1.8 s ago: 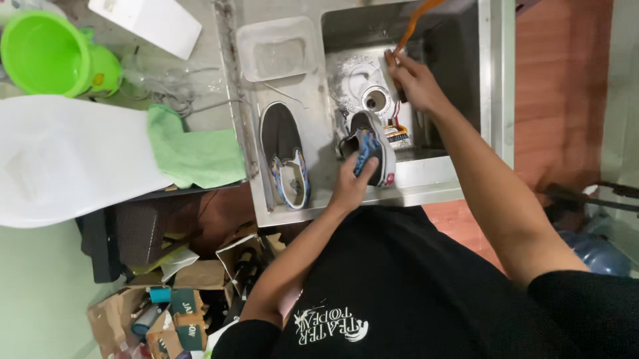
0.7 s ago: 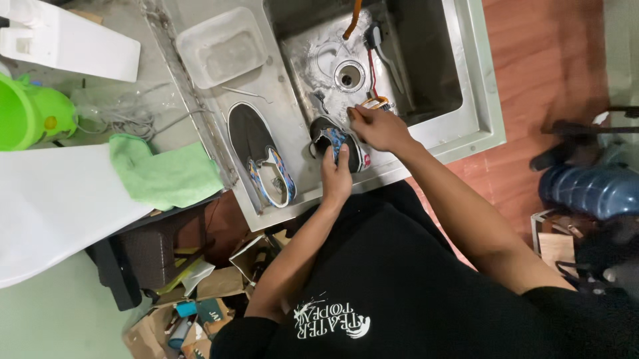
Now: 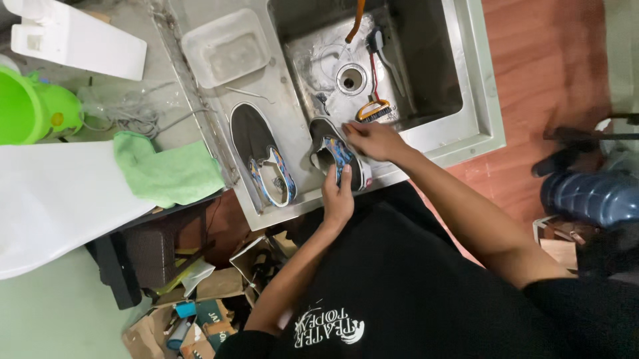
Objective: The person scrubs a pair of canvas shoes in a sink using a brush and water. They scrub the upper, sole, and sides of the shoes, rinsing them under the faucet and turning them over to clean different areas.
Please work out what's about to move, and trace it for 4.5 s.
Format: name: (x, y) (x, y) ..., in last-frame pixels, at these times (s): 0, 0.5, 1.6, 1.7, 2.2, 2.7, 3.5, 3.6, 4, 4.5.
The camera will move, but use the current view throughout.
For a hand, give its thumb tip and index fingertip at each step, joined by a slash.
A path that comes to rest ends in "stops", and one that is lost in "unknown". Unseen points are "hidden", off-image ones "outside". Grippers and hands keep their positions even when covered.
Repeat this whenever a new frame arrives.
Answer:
black canvas slip-on shoe with blue pattern: (338, 154) (334, 161) (336, 165) (335, 165) (326, 171) (326, 165) (350, 142) (348, 142) (346, 140) (344, 147)
wooden scrub brush: (354, 135) (336, 123) (336, 134) (331, 120) (344, 160) (362, 179) (384, 121) (375, 107) (372, 112) (380, 142)
left hand: (347, 164)/(350, 172) (335, 175)/(341, 188) (333, 183)/(344, 201) (330, 182)/(341, 200) (321, 180)/(334, 195) (323, 173)/(336, 183) (352, 134)/(346, 134) (347, 134)/(345, 132) (339, 134)/(337, 131) (348, 150)/(348, 146)
right hand: (341, 135)/(345, 125) (325, 129)/(331, 113) (328, 147)/(328, 122) (321, 130)/(324, 111) (331, 169)/(332, 148) (352, 191)/(352, 160) (375, 134)/(376, 104) (364, 117)/(367, 94) (366, 126)/(369, 93) (371, 158)/(372, 131)

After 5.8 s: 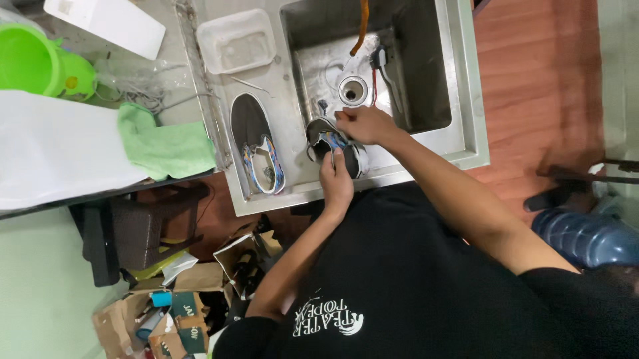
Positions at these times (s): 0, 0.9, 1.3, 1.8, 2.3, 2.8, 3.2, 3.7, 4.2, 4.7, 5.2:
black canvas slip-on shoe with blue pattern: (335, 148) (320, 162) (317, 166) (309, 166) (307, 167) (313, 166) (314, 163) (317, 162) (315, 156) (323, 154) (335, 137)
wooden scrub brush: (345, 121) (319, 114) (318, 115) (319, 164) (316, 156) (322, 138) (322, 133) (328, 152) (335, 172) (339, 144) (358, 111)
left hand: (336, 153)/(345, 158) (313, 170)/(319, 190) (306, 179)/(310, 197) (295, 177)/(304, 188) (291, 178)/(300, 183) (298, 171)/(306, 173) (300, 172)/(311, 185) (307, 168)/(317, 188) (308, 169)/(318, 189) (316, 161)/(327, 178) (338, 128)/(346, 131)
right hand: (331, 124)/(341, 113) (308, 115)/(315, 107) (311, 125)/(315, 107) (313, 178)/(312, 152) (312, 168)/(311, 152) (315, 153)/(319, 132) (313, 142)/(322, 125) (316, 162)/(322, 144) (329, 185)/(331, 158) (330, 154)/(334, 135) (346, 127)/(356, 99)

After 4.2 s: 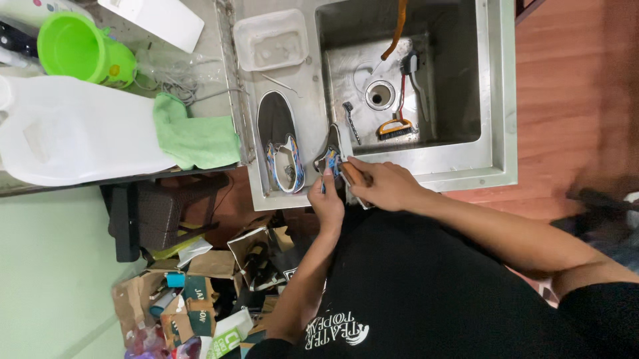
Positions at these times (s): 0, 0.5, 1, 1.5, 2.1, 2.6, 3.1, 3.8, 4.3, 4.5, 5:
black canvas slip-on shoe with blue pattern: (335, 160) (344, 158) (357, 142) (354, 140) (350, 150) (340, 164) (334, 170) (332, 178) (326, 180) (325, 177) (319, 176)
wooden scrub brush: (354, 177) (361, 150) (383, 119) (389, 145) (369, 133) (359, 162) (343, 142) (349, 125) (350, 147) (344, 115) (335, 140)
left hand: (328, 172)/(335, 192) (336, 164)/(345, 182) (361, 133)/(369, 137) (357, 132)/(348, 136) (346, 152)/(356, 154) (333, 169)/(340, 186) (327, 180)/(331, 198) (322, 202)/(316, 218) (313, 196)/(309, 212) (306, 191)/(305, 212) (306, 185)/(307, 200)
right hand: (348, 190)/(352, 163) (352, 159)/(357, 140) (370, 134)/(382, 106) (381, 161)/(389, 125) (355, 138)/(366, 126) (352, 166)/(353, 148) (335, 153)/(342, 132) (340, 129)/(344, 119) (345, 161)/(347, 133) (334, 119)/(342, 107) (324, 149)/(332, 126)

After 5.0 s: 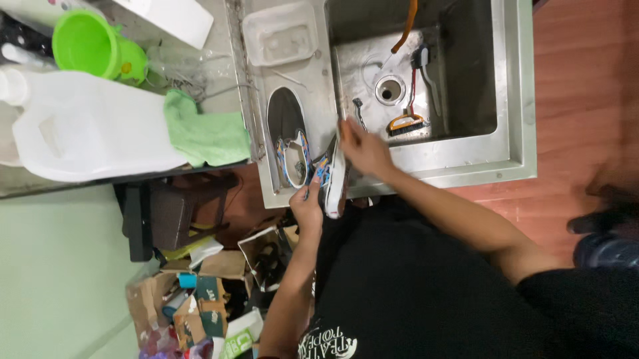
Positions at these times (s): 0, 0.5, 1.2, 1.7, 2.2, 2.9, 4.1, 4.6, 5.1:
black canvas slip-on shoe with blue pattern: (330, 173) (336, 164) (337, 163) (337, 161) (342, 167) (338, 167) (335, 171) (335, 173) (347, 157)
wooden scrub brush: (347, 135) (347, 178) (353, 174) (353, 159) (348, 119) (353, 121) (353, 116) (347, 120) (372, 163)
left hand: (318, 182)/(319, 197) (318, 176)/(324, 184) (321, 164)/(329, 175) (324, 163)/(330, 168) (327, 177)/(333, 195) (324, 180)/(328, 203) (311, 193)/(320, 202) (314, 183)/(321, 193) (335, 162)/(344, 172)
right hand: (336, 144)/(344, 122) (339, 195)/(342, 162) (344, 191)/(346, 155) (344, 172)/(348, 139) (333, 127)/(348, 111) (344, 134)/(345, 110) (345, 114)/(350, 105) (336, 131)/(337, 111) (368, 179)/(362, 148)

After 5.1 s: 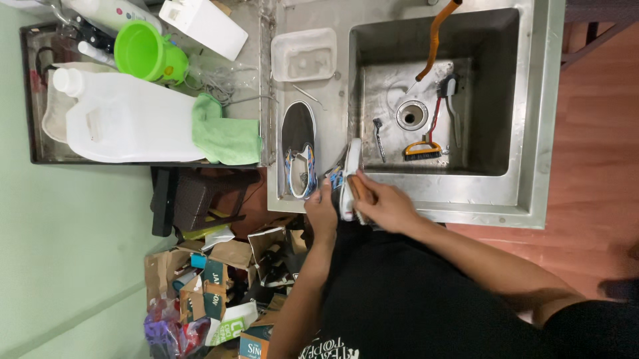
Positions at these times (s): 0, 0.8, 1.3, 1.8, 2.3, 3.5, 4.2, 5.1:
black canvas slip-on shoe with blue pattern: (344, 179) (364, 168) (357, 169) (345, 172) (347, 171) (367, 177) (345, 195) (337, 186)
wooden scrub brush: (360, 190) (388, 149) (378, 162) (365, 175) (365, 152) (381, 147) (360, 138) (363, 137)
left hand: (332, 182)/(339, 193) (362, 160)/(360, 159) (348, 162)/(355, 174) (338, 171)/(346, 182) (336, 173)/(345, 185) (364, 182)/(370, 194) (337, 208)/(329, 226) (319, 194)/(318, 210)
right hand: (352, 205)/(356, 174) (372, 156)/(392, 136) (359, 159)/(374, 154) (346, 177)/(362, 165) (348, 153)/(362, 145) (366, 151)/(379, 140) (345, 143)/(362, 135) (353, 135)/(361, 128)

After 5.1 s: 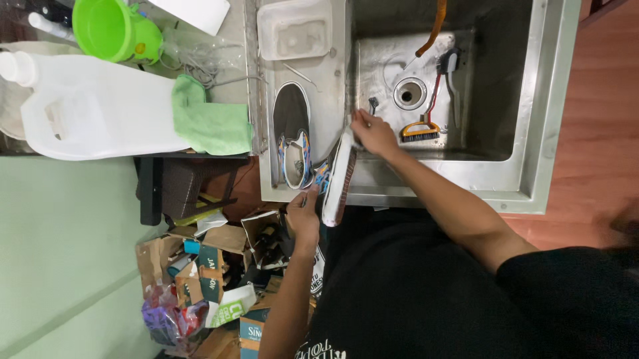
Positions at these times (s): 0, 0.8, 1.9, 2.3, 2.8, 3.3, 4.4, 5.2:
black canvas slip-on shoe with blue pattern: (335, 177) (339, 169) (333, 166) (333, 167) (335, 163) (337, 169) (334, 166) (345, 162)
wooden scrub brush: (361, 123) (348, 149) (344, 143) (344, 146) (343, 183) (347, 149) (349, 140) (361, 145)
left hand: (316, 186)/(317, 204) (317, 165)/(323, 172) (310, 159)/(316, 161) (308, 160)/(313, 163) (313, 156)/(316, 157) (319, 159)/(327, 162) (316, 156)/(325, 163) (333, 151)/(341, 154)
right hand: (350, 122)/(358, 111) (336, 161)/(343, 135) (327, 149)/(348, 132) (323, 154)/(344, 135) (339, 189)/(338, 162) (335, 154)/(347, 133) (335, 146)/(350, 127) (339, 147)/(364, 134)

